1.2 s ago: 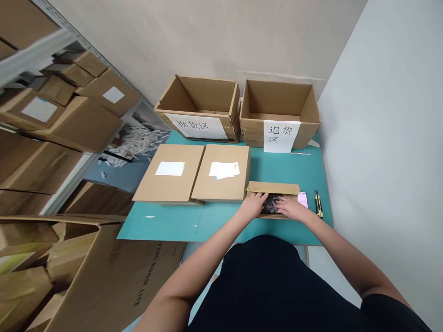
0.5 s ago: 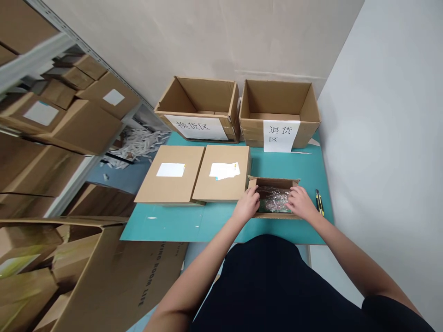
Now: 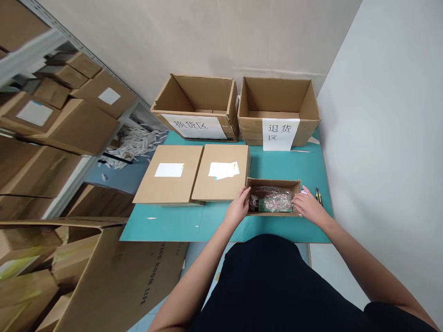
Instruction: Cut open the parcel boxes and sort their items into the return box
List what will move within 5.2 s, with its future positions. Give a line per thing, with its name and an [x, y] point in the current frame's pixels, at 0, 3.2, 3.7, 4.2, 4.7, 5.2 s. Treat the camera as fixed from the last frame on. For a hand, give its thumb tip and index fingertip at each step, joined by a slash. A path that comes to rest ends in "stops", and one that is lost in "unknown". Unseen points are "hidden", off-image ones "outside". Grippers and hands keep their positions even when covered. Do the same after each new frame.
small open cardboard parcel box: [274, 198] [275, 203] [276, 203] [276, 202] [277, 194] [274, 175]
white and green product box: [264, 206] [270, 204] [269, 204] [268, 204] [266, 198] [270, 174]
clear plastic wrap: [277, 200] [269, 191] [269, 189] [271, 167] stops
left hand: [246, 200]/[250, 188] [260, 207]/[264, 197] [260, 203]/[265, 195] [258, 199]/[263, 191] [248, 188]/[249, 172] [247, 169]/[247, 155]
right hand: [295, 204]/[291, 206] [273, 209]/[268, 202] unknown

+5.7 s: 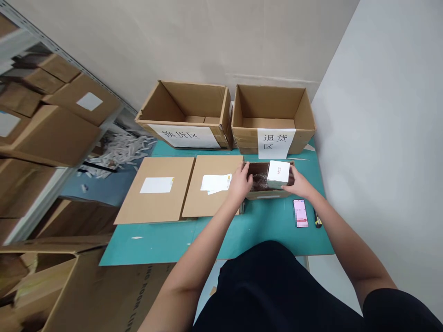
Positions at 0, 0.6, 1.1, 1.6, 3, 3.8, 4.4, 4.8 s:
white and green product box: [278, 174] [282, 206] [269, 223] [270, 216] stops
left hand: [251, 175]/[249, 162] [273, 221]/[268, 192] [269, 235]/[265, 210] [268, 227]/[264, 206] [268, 226]/[262, 207] [268, 227]/[263, 210] [265, 224]/[263, 202] [266, 224]/[264, 204]
right hand: [281, 187]/[282, 165] [284, 223]/[286, 193] [274, 235]/[274, 213] [271, 227]/[273, 209] [271, 224]/[272, 206] [278, 216]/[275, 208] [275, 217]/[269, 208] [271, 220]/[264, 212]

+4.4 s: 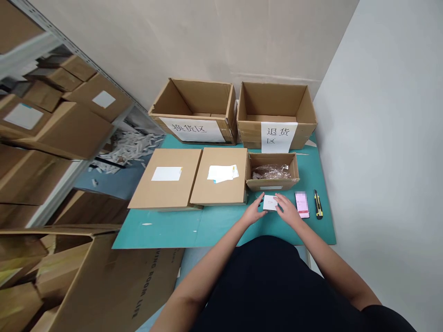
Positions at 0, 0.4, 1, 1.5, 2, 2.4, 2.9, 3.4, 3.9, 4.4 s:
left hand: [267, 213]/[265, 193] [268, 213]/[266, 195] [269, 213]/[267, 195] [268, 212]/[267, 195] [270, 207]/[266, 193] [271, 204]/[266, 196] [267, 201]/[266, 196] [261, 196]/[263, 195] [260, 199]/[264, 197] [265, 197]/[266, 196]
right hand: [276, 206]/[271, 198] [273, 210]/[265, 202] [272, 210]/[263, 201] [271, 212]/[262, 202] [278, 189]/[274, 191] [278, 195]/[279, 195] [275, 201]/[274, 200] [277, 202]/[274, 196] [280, 204]/[277, 199] [280, 197]/[276, 199]

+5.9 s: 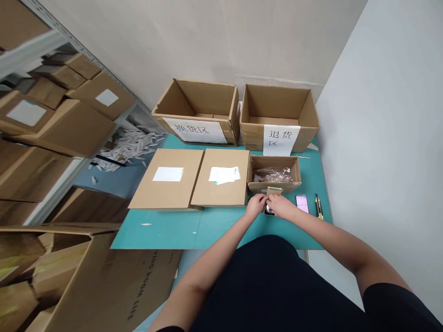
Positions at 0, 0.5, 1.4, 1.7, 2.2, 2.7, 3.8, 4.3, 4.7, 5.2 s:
white and green product box: [271, 204] [267, 206] [277, 216] hidden hidden hidden hidden hidden hidden hidden
pale green thermos bottle: [270, 207] [272, 205] [278, 199] [278, 199] [280, 193] [278, 202] [277, 196] [278, 202] [276, 198] [275, 203]
left hand: [266, 197]/[268, 200] [266, 197]/[267, 199] [277, 205]/[279, 188] [279, 204]/[278, 191] [282, 210]/[273, 192] [274, 208]/[280, 201] [278, 207]/[274, 195] [273, 207]/[281, 204] [279, 209]/[273, 195] [273, 210]/[278, 204]

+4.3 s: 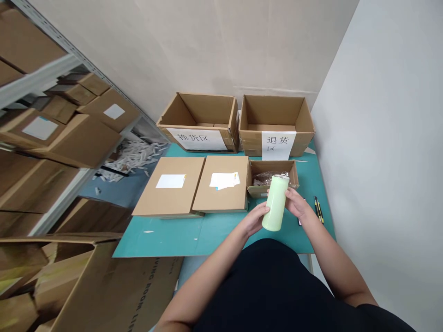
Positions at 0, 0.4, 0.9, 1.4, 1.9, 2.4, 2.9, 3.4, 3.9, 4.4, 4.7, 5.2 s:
pale green thermos bottle: [276, 204] [274, 200] [274, 205] [270, 208] [271, 206] [269, 206] [265, 207] [256, 207] [254, 206] [258, 208] [270, 216] [272, 214]
left hand: [271, 208]/[279, 206] [277, 211]/[271, 197] [272, 212]/[277, 206] [276, 217]/[270, 201] [275, 216]/[270, 200] [273, 215]/[270, 198] [271, 215]/[266, 196] [263, 215]/[256, 205] [261, 215]/[251, 201] [266, 215]/[258, 201] [272, 222]/[272, 207] [271, 223]/[273, 208]
right hand: [285, 192]/[274, 187] [277, 192]/[274, 182] [279, 195]/[274, 189] [271, 204]/[271, 189] [271, 202]/[273, 188] [270, 203]/[272, 182] [266, 209]/[266, 183] [273, 222]/[269, 206] [272, 211]/[269, 204] [274, 199]/[272, 199] stops

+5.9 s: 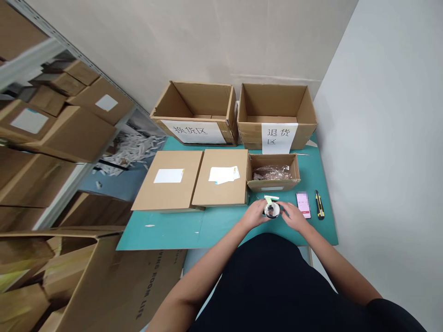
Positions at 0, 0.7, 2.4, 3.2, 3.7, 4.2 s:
right hand: [281, 211]/[274, 204] [272, 218]/[270, 203] [273, 213]/[269, 206] [275, 207]/[275, 201] [280, 210]/[271, 206] [273, 212]/[270, 207]

